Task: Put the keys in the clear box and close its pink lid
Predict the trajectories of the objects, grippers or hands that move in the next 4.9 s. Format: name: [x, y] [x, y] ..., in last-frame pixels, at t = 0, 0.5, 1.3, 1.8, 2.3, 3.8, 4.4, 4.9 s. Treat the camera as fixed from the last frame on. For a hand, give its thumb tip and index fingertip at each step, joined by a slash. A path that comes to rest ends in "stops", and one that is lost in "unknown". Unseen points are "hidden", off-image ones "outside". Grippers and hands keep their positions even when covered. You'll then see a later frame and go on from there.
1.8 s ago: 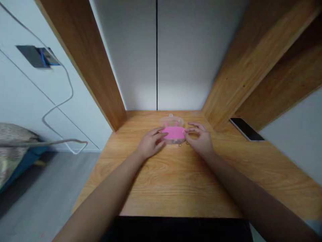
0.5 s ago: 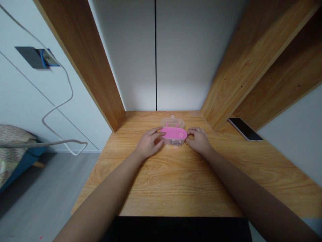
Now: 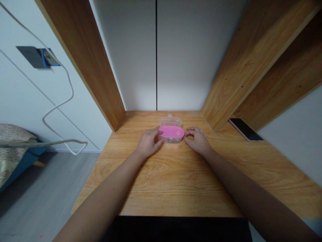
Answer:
small silver ring: hidden hidden [176, 147] [181, 135] stops
right hand: [184, 137]/[185, 137] [179, 146]/[179, 146] [178, 148]/[178, 149] [183, 136]/[182, 136] stops

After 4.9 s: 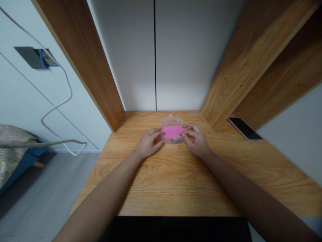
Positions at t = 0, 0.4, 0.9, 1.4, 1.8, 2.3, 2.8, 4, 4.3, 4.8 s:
small black ring: [180, 147] [180, 147] [180, 147] [180, 147] [180, 147] [180, 147] [180, 147] [180, 146] [179, 146] [180, 139]
small silver ring: [181, 134] [181, 134] [181, 134] [178, 135] [174, 134] stops
right hand: [184, 135]/[181, 136] [183, 135]/[180, 136] [183, 135]/[180, 135] [193, 133]/[187, 129] [189, 139]/[184, 138] [186, 141]/[186, 142] [188, 139]/[187, 139] [181, 146]/[180, 146] [181, 146]/[180, 147] [181, 140]/[181, 139]

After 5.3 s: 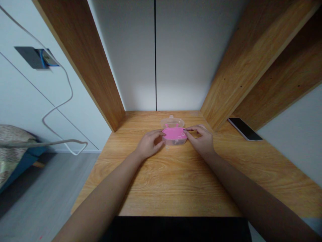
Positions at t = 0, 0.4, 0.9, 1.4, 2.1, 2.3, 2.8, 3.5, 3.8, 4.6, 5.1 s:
small pale ring: hidden hidden hidden hidden hidden hidden [169, 147] [168, 148] [168, 149] [167, 149] [164, 140]
left hand: [163, 142]/[166, 136] [165, 143]/[167, 137] [164, 142]/[166, 137] [163, 140]/[165, 132] [168, 151]/[168, 147] [167, 150]/[167, 147] [173, 152]/[172, 145] [169, 151]/[169, 150] [168, 151]/[168, 151] [165, 151]/[169, 151] [164, 140]/[165, 140]
right hand: [187, 131]/[186, 131] [185, 131]/[185, 130] [188, 131]/[184, 129] [178, 142]/[179, 126] stops

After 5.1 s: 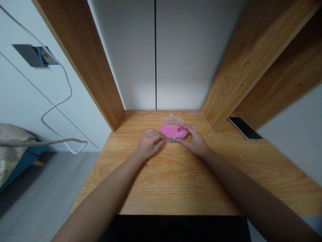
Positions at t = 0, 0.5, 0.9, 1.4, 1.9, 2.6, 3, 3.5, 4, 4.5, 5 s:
left hand: [164, 139]/[165, 140] [160, 135]/[163, 133] [159, 135]/[165, 134] [160, 135]/[166, 133] [163, 142]/[168, 140] [161, 141]/[166, 134] [162, 143]/[165, 136] [161, 140]/[162, 134] [162, 141]/[164, 133] [162, 140]/[162, 133] [164, 140]/[162, 128]

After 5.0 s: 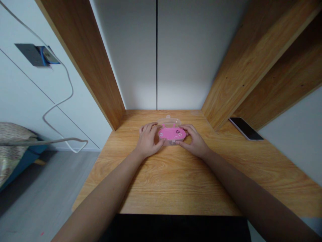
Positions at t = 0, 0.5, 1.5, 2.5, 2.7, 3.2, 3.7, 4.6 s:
left hand: [165, 139]/[163, 128] [167, 141]/[158, 123] [168, 143]/[159, 121] [167, 142]/[161, 122] [167, 142]/[162, 123] [167, 142]/[165, 129] [166, 142]/[166, 131] [171, 145]/[166, 131]
right hand: [177, 142]/[178, 127] [179, 137]/[184, 123] [177, 142]/[186, 119] [179, 141]/[180, 126] [179, 141]/[179, 128] stops

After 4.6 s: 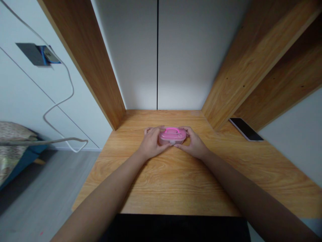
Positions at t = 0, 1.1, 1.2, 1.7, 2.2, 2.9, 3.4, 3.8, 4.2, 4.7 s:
left hand: [171, 146]/[167, 132] [173, 144]/[167, 133] [173, 144]/[166, 133] [172, 143]/[167, 133] [169, 144]/[166, 131] [169, 144]/[167, 131] [169, 144]/[167, 131] [169, 143]/[167, 130] [170, 143]/[166, 126] [167, 141]/[164, 125]

